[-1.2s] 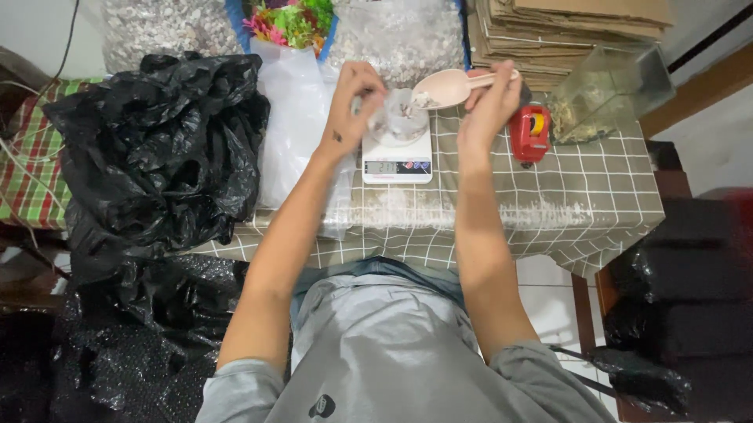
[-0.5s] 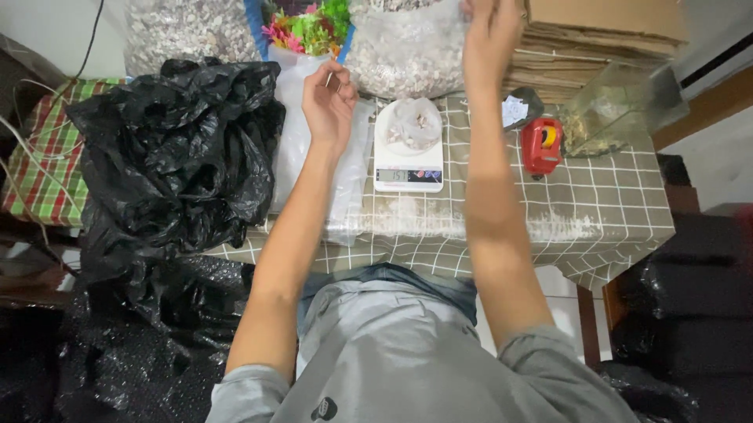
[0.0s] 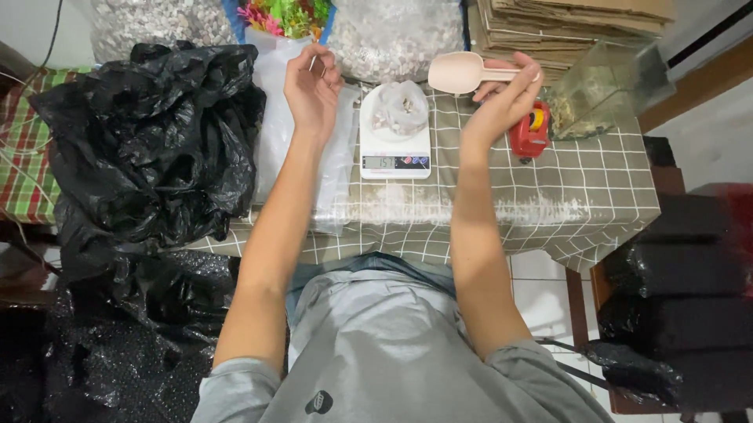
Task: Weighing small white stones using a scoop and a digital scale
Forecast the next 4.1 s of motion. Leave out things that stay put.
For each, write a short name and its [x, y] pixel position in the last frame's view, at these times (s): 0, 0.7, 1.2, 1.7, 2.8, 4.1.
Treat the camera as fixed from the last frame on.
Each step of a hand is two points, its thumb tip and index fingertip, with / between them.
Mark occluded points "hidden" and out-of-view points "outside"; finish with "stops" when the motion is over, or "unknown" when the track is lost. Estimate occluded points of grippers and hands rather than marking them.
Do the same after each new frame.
pale pink plastic scoop: [466, 73] [433, 94] [426, 97] [454, 83] hidden [421, 95]
left hand: [309, 54]/[320, 55] [395, 125]/[400, 105] [402, 131]/[388, 115] [369, 81]/[374, 77] [364, 80]/[369, 76] [408, 132]/[406, 93]
right hand: [534, 71]/[513, 59] [483, 68]/[464, 61] [481, 63]/[460, 69] [526, 72]/[502, 69] outside [475, 66]/[453, 69]

